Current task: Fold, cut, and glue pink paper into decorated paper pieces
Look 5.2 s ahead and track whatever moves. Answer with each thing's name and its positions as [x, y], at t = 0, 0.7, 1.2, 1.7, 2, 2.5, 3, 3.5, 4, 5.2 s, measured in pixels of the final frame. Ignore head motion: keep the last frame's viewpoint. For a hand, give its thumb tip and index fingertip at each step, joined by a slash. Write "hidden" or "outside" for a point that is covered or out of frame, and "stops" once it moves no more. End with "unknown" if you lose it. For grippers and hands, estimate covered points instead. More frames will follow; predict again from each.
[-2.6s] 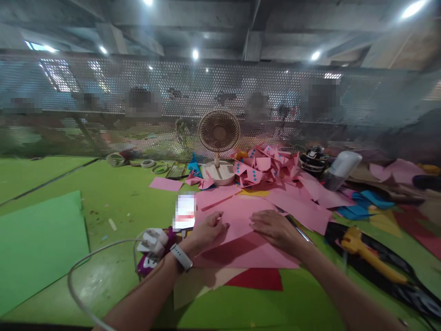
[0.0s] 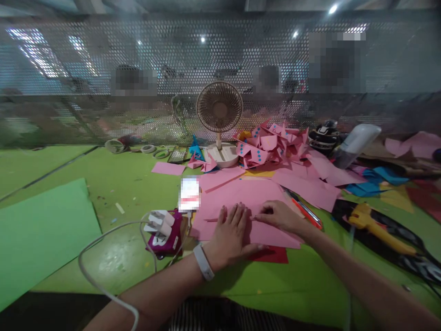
pink paper sheet: [246, 202] [246, 200] [251, 197] [252, 197] [254, 197] [253, 197] [251, 200] stops
right hand: [254, 217]/[261, 220] [256, 216]/[261, 218] [284, 215]/[288, 218] [287, 200]/[280, 189] [257, 244]/[255, 211] [257, 244]/[255, 212] [269, 248]/[263, 213] [282, 244]/[281, 209] [277, 230]/[278, 209] [297, 218]/[314, 223]

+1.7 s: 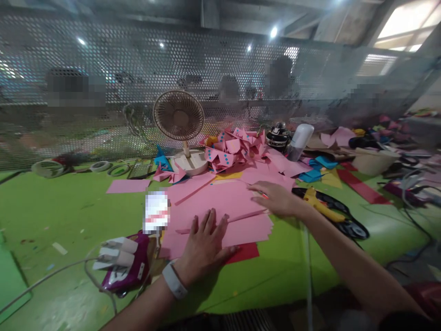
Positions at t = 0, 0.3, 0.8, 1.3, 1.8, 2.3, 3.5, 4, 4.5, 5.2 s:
right hand: [252, 200]/[246, 191] [230, 251]/[227, 217] [231, 250]/[227, 218] [243, 251]/[235, 217] [254, 243]/[250, 209] [248, 231]/[247, 210] [264, 215]/[278, 216] [240, 222]/[237, 225] [239, 222]/[236, 222] [235, 215]/[237, 218]

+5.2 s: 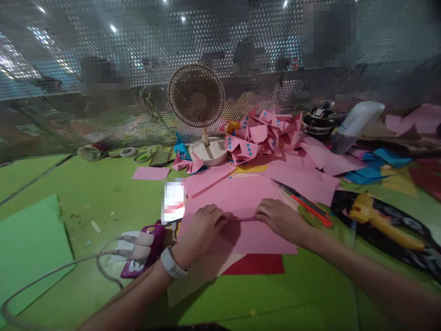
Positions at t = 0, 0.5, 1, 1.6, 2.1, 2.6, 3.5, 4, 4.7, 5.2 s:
left hand: [229, 219]/[230, 219] [248, 239]/[244, 212] [257, 253]/[244, 214] [258, 256]/[240, 215] [258, 257]/[240, 215] [253, 251]/[242, 215] [255, 255]/[240, 216] [255, 255]/[237, 216] [247, 264]/[225, 220] [242, 273]/[222, 223]
right hand: [256, 215]/[257, 218] [255, 213]/[255, 215] [263, 215]/[260, 219] [262, 215]/[262, 218] [270, 209]/[277, 216] [251, 244]/[249, 208] [254, 257]/[249, 215] [255, 257]/[249, 216] [268, 252]/[261, 211] [280, 242]/[280, 207]

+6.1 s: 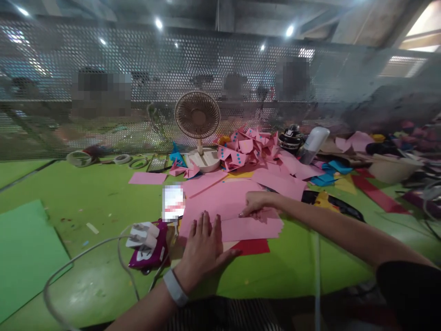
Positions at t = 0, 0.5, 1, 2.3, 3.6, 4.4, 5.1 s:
pink paper sheet: [229, 200] [234, 200] [234, 202] [226, 204] [243, 199] [233, 208] [238, 213]
left hand: [236, 254]/[220, 217] [234, 252]/[218, 215] [236, 218]/[226, 221] [200, 213]/[193, 212] [233, 214]/[221, 233] [224, 197]/[223, 202] [231, 206]/[231, 210]
right hand: [239, 220]/[251, 217] [271, 208]/[284, 208] [242, 222]/[255, 223] [243, 222]/[257, 223] [252, 211]/[258, 212] [250, 207]/[252, 188] [245, 226]/[229, 227]

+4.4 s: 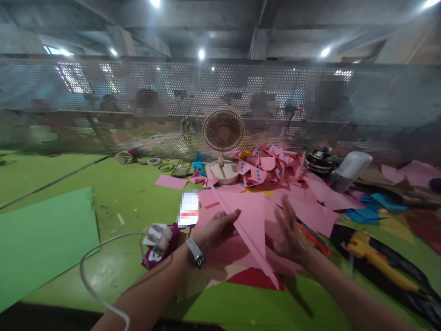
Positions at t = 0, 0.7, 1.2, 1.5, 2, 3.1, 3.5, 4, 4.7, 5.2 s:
pink paper sheet: [248, 225] [252, 232] [253, 235] [254, 236] [254, 225] [266, 235] [264, 232] [264, 233] [252, 212] [252, 213]
left hand: [240, 212]/[238, 217] [246, 223]/[246, 228] [244, 226]/[245, 216] [244, 227]/[243, 221] [255, 242]/[260, 234] [266, 251]/[274, 252] [267, 241]/[261, 257] [267, 242]/[256, 256] [249, 216]/[244, 228] [250, 220]/[254, 222]
right hand: [267, 229]/[272, 209] [259, 249]/[241, 246] [260, 244]/[242, 239] [259, 249]/[243, 245] [258, 235]/[259, 231] [262, 226]/[272, 235] [258, 229]/[271, 238] [258, 229]/[272, 238] [301, 197]/[274, 197] [263, 218]/[259, 218]

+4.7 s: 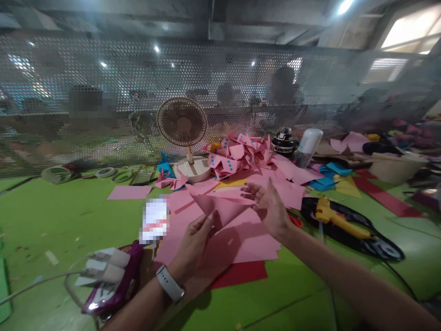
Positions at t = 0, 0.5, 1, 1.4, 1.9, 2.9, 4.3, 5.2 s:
pink paper sheet: [222, 208] [223, 210] [221, 208] [218, 208] [221, 206] [217, 215] [216, 213] [214, 212]
left hand: [218, 214]/[217, 228] [220, 217]/[227, 218] [221, 220]/[221, 217] [221, 217]/[224, 223] [222, 217]/[223, 223] [229, 223]/[232, 222] [230, 225]/[231, 229] [227, 224]/[228, 226]
right hand: [268, 180]/[244, 187] [235, 211]/[233, 212] [240, 203]/[238, 206] [239, 203]/[242, 206] [243, 200]/[241, 203] [245, 200]/[244, 202] [249, 195]/[245, 197] [240, 201]/[237, 207]

